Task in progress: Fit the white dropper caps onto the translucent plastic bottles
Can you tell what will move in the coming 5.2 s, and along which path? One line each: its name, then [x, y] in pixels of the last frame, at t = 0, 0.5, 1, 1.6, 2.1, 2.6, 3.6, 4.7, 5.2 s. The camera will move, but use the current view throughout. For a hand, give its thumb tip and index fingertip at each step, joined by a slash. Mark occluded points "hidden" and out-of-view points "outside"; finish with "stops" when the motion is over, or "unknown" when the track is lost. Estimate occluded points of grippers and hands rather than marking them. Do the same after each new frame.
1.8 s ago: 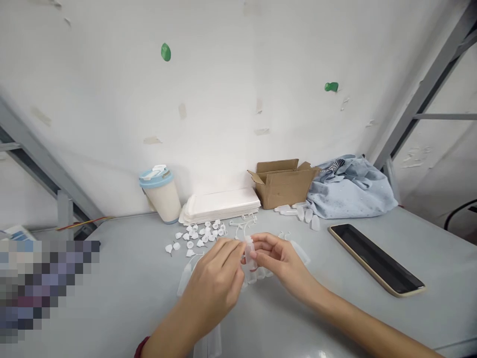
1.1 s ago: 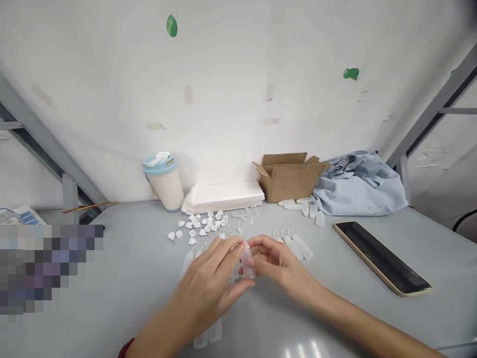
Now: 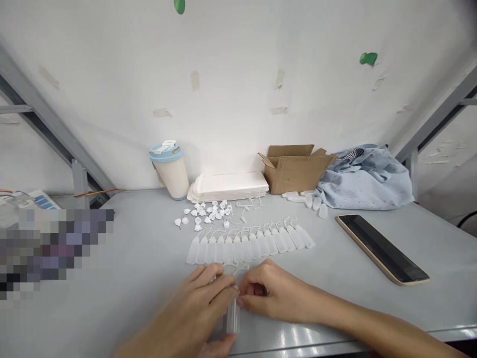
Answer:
translucent plastic bottle with white cap: [233, 314] [228, 301] stops
translucent plastic bottle: [323, 211] [323, 211] [323, 211] [323, 211] hidden hidden [260, 226] [264, 228] [260, 224]
white tethered dropper cap: hidden hidden hidden hidden hidden hidden [250, 222] [249, 224] [257, 214]
left hand: [234, 323]/[240, 306] [229, 310]/[236, 298] [229, 310]/[237, 298] [236, 229]/[242, 230] [229, 227]/[242, 233] [228, 217]/[236, 222] [253, 219]/[254, 220] [258, 223]/[260, 234] [258, 228]/[262, 234]
right hand: [243, 303]/[244, 311] [242, 303]/[237, 297] [240, 309]/[234, 300] [253, 252]/[251, 257] [322, 204]/[320, 200] unknown

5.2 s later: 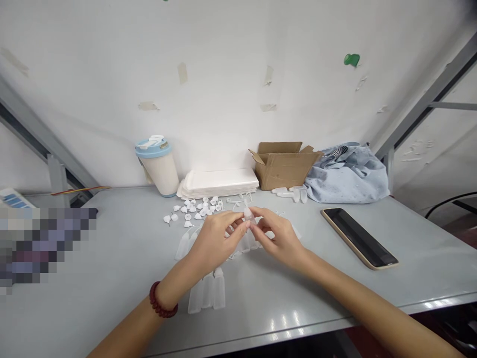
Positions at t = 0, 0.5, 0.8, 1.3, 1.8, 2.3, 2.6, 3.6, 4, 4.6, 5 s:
translucent plastic bottle: [248, 218] [249, 224] [246, 241] [235, 299] [231, 290] stops
translucent plastic bottle: hidden hidden hidden [297, 195] [297, 195] [297, 195] [297, 195] [297, 195] [297, 195] [276, 196] [244, 221]
white tethered dropper cap: [246, 209] [248, 209] [244, 226] [239, 240] [234, 254] [228, 270] stops
white tethered dropper cap: hidden hidden hidden hidden hidden hidden hidden [234, 203] [224, 198] [221, 206] [233, 218]
left hand: [247, 222]/[251, 228] [250, 234]/[257, 214] [250, 250]/[255, 230] [229, 311]/[241, 291] [226, 305]/[234, 286] [230, 294]/[232, 270] [219, 238]/[224, 240] [235, 203]/[237, 206] [230, 195]/[227, 197] [225, 210]/[223, 209] [238, 219]/[236, 217]
right hand: [252, 226]/[246, 211] [254, 219]/[243, 213] [248, 233]/[244, 241] [249, 298]/[253, 308] [246, 298]/[237, 296] [249, 279]/[238, 278] [265, 212]/[261, 216] [305, 195]/[294, 191] [302, 198]/[291, 192] [279, 200]/[276, 196] [249, 227]/[241, 219]

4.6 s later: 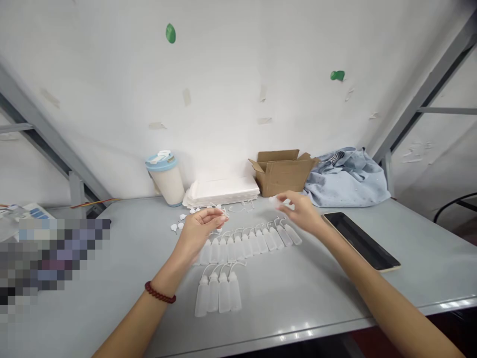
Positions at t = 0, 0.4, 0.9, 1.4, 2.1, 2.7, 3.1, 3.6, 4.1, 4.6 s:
translucent plastic bottle: [276, 203] [246, 227] [244, 230] [246, 228] [245, 234] [243, 231] [246, 232] [251, 242] [249, 295] [246, 289]
white tethered dropper cap: [224, 214] [236, 225] [237, 223] [238, 227] [242, 226] [240, 225] [245, 222] [249, 229] [248, 276] [246, 275]
left hand: [228, 217]/[226, 217] [240, 226]/[238, 224] [238, 224]/[236, 222] [240, 224]/[241, 227] [242, 228]/[246, 230] [244, 230]/[245, 223] [240, 234]/[245, 220] [253, 250]/[254, 230] [249, 310]/[256, 284] [242, 303]/[247, 286]
right hand: [280, 206]/[277, 202] [251, 233]/[243, 226] [249, 234]/[243, 227] [251, 233]/[242, 223] [243, 241]/[241, 226] [244, 240]/[241, 220] [247, 231]/[242, 223] [249, 232]/[246, 232] [258, 290]/[267, 299] [254, 286]/[259, 291]

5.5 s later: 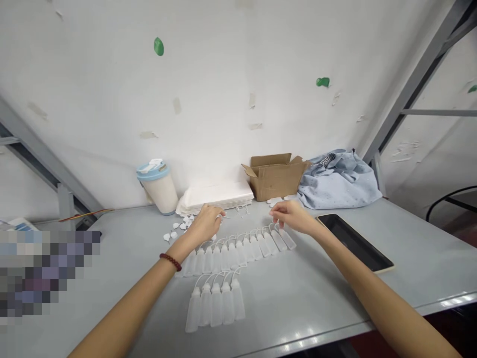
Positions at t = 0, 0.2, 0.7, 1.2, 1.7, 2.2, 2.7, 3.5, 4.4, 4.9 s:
translucent plastic bottle: [295, 204] [295, 204] [292, 203] [287, 208] [263, 215] [251, 235] [245, 233] [244, 238] [248, 247] [245, 271]
white tethered dropper cap: hidden hidden [217, 218] [225, 218] [235, 218] [239, 227] [233, 228] [240, 232] [242, 233] [240, 255]
left hand: [218, 217]/[225, 218] [222, 218]/[231, 218] [217, 218]/[219, 215] [224, 225]/[222, 219] [232, 224]/[232, 221] [237, 226]/[239, 225] [236, 227]/[239, 226] [243, 231]/[241, 235] [249, 261]/[247, 232] [244, 289]/[243, 253]
right hand: [272, 212]/[271, 218] [298, 200]/[291, 198] [294, 201]/[291, 201] [295, 211]/[286, 206] [266, 218]/[265, 214] [249, 238]/[247, 235] [248, 238]/[245, 234] [243, 243]/[240, 233] [246, 238]/[238, 243] [238, 262]/[240, 274]

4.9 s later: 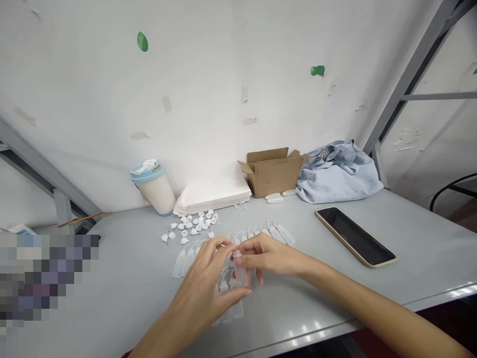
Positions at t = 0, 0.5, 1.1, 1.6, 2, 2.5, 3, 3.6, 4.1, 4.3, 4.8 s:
translucent plastic bottle: [241, 271] [249, 306] [244, 296] stops
translucent plastic bottle: [275, 200] [275, 200] [275, 200] [275, 200] [275, 200] [275, 200] [276, 200] [274, 204] [239, 227] [240, 227] [237, 230]
white tethered dropper cap: [237, 254] [247, 285] [242, 277] stops
left hand: [241, 287]/[240, 251] [255, 335]/[253, 288] [250, 315]/[247, 280] [248, 316]/[246, 283] [248, 313]/[246, 290] [228, 254]/[224, 248] [233, 206]/[237, 208] [228, 221]/[229, 223] [229, 228]/[228, 228] [231, 227]/[229, 227] [233, 227]/[232, 225]
right hand: [233, 261]/[236, 273] [259, 304]/[280, 308] [254, 297]/[262, 304] [254, 298]/[262, 300] [253, 298]/[262, 300] [257, 255]/[263, 262] [287, 201]/[277, 196] [272, 207]/[268, 203] [244, 232]/[240, 226] [244, 231]/[240, 226] [241, 241]/[236, 221]

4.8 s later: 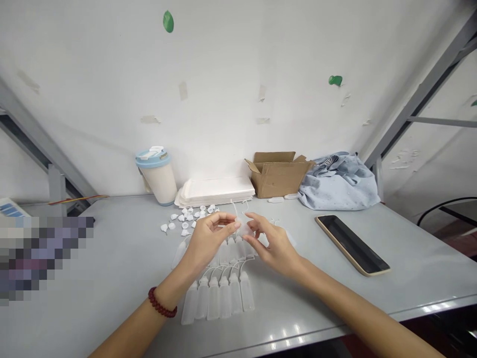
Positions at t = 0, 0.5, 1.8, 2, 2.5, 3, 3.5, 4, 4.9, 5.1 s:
translucent plastic bottle: [244, 227] [249, 231] [256, 290] stops
translucent plastic bottle: [276, 200] [276, 200] [276, 200] [276, 200] [276, 204] [251, 222] [248, 226] [247, 228] stops
white tethered dropper cap: [238, 220] [248, 219] [252, 273] stops
white tethered dropper cap: hidden hidden hidden hidden hidden [234, 221] [233, 227] [236, 228] stops
left hand: [240, 223]/[238, 221] [248, 240]/[249, 220] [236, 245]/[238, 239] [215, 213]/[219, 214] [221, 210]/[223, 216] [234, 223]/[237, 225] [233, 227]/[238, 230] [235, 226]/[236, 231] [238, 228]/[236, 232] [238, 229]/[238, 229]
right hand: [247, 237]/[243, 217] [249, 229]/[242, 223] [264, 240]/[268, 247] [278, 203]/[274, 203] [280, 206]/[273, 203] [253, 226]/[246, 218] [249, 230]/[243, 224] [249, 232]/[243, 226] stops

